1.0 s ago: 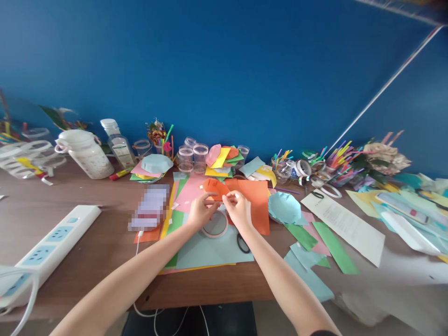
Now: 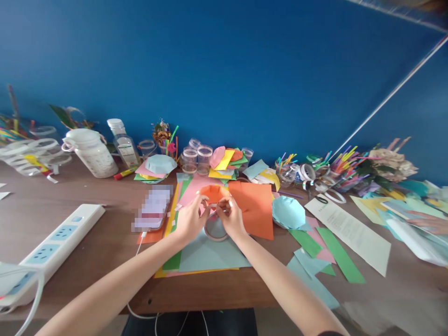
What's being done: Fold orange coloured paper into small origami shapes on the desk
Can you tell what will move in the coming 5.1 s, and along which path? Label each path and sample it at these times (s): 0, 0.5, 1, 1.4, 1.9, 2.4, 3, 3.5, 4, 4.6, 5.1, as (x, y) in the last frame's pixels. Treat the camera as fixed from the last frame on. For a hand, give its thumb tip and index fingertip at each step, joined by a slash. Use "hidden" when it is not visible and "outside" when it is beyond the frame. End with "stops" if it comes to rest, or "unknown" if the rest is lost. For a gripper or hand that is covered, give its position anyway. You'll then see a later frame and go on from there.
orange folded paper bowl: (214, 195) (216, 197) (219, 196) (219, 197) (219, 198) (213, 199) (209, 198) (206, 197) (205, 198) (204, 203) (207, 204)
left hand: (210, 206)/(208, 204) (211, 212)/(208, 214) (210, 214)/(210, 214) (211, 211)/(211, 213) (189, 203)/(188, 205) (209, 209)/(209, 210) (211, 214)/(208, 216) (206, 218)/(206, 218) (205, 218)/(205, 218) (207, 217)/(203, 219) (208, 216)/(203, 215)
right hand: (218, 206)/(219, 205) (218, 213)/(214, 209) (219, 214)/(214, 210) (219, 213)/(216, 211) (221, 208)/(224, 205) (217, 212)/(219, 208) (216, 216)/(212, 208) (213, 219)/(209, 210) (213, 219)/(209, 209) (214, 216)/(210, 209) (214, 217)/(211, 206)

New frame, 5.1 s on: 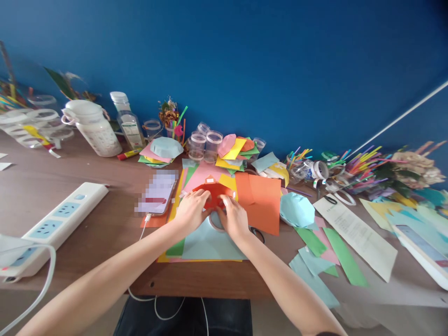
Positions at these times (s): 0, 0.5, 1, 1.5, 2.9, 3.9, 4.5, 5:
orange folded paper bowl: (213, 194) (214, 197) (218, 194) (214, 188) (214, 193) (222, 186) (223, 189) (223, 192)
left hand: (214, 206)/(208, 204) (213, 206)/(208, 208) (207, 202)/(205, 205) (210, 202)/(208, 206) (212, 205)/(217, 208) (216, 205)/(222, 200) (215, 204)/(212, 208) (190, 185)/(184, 171)
right hand: (219, 207)/(217, 197) (220, 207)/(218, 197) (221, 207)/(219, 197) (222, 205)/(222, 194) (233, 194)/(235, 190) (224, 199)/(232, 190) (219, 207)/(221, 196) (219, 207)/(220, 198)

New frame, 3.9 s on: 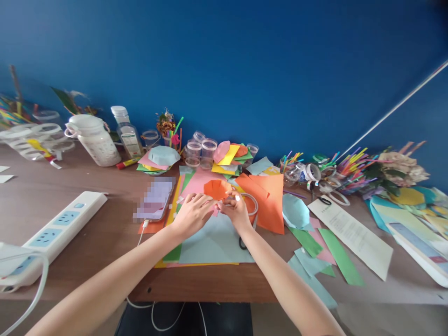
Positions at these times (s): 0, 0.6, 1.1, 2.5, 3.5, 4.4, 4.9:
left hand: (212, 209)/(217, 204) (210, 208)/(208, 212) (187, 191)/(180, 177) (212, 211)/(209, 214) (211, 212)/(209, 216) stops
right hand: (219, 203)/(227, 195) (215, 211)/(216, 200) (215, 211)/(215, 202) (216, 214)/(213, 203) stops

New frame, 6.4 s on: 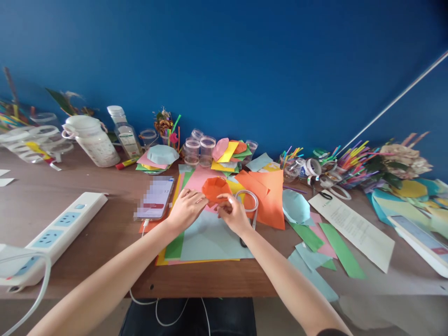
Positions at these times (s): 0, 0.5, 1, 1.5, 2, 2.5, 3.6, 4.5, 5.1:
left hand: (206, 202)/(207, 204) (206, 209)/(205, 212) (208, 207)/(208, 209) (207, 205)/(206, 208) (205, 215)/(207, 217) (206, 215)/(209, 213) (212, 207)/(216, 203) (212, 206)/(212, 212) (213, 205)/(215, 208)
right hand: (219, 209)/(218, 198) (217, 213)/(210, 204) (217, 211)/(214, 200) (217, 208)/(215, 197) (217, 209)/(212, 203) (217, 215)/(213, 202) (225, 199)/(228, 194) (217, 209)/(216, 201) (217, 208)/(217, 201)

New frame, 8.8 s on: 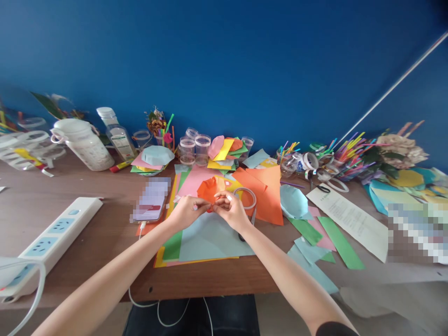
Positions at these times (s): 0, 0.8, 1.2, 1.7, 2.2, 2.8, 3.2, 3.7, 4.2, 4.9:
orange folded paper bowl: (212, 189) (211, 190) (211, 190) (208, 190) (208, 191) (209, 191) (212, 190) (214, 190) (211, 192) (203, 186)
left hand: (210, 205)/(213, 208) (213, 207)/(213, 210) (212, 206)/(212, 212) (210, 207)/(210, 213) (209, 206)/(207, 214) (210, 205)/(207, 214) (211, 205)/(211, 209) (214, 210)/(211, 212) (211, 205)/(212, 204) (208, 202)/(211, 204)
right hand: (213, 207)/(215, 198) (214, 205)/(217, 197) (214, 205)/(217, 197) (213, 210)/(212, 201) (212, 210)/(211, 201) (212, 209)/(212, 201) (212, 209)/(213, 201) (215, 207)/(216, 199) (217, 200)/(221, 194) (218, 200)/(222, 194)

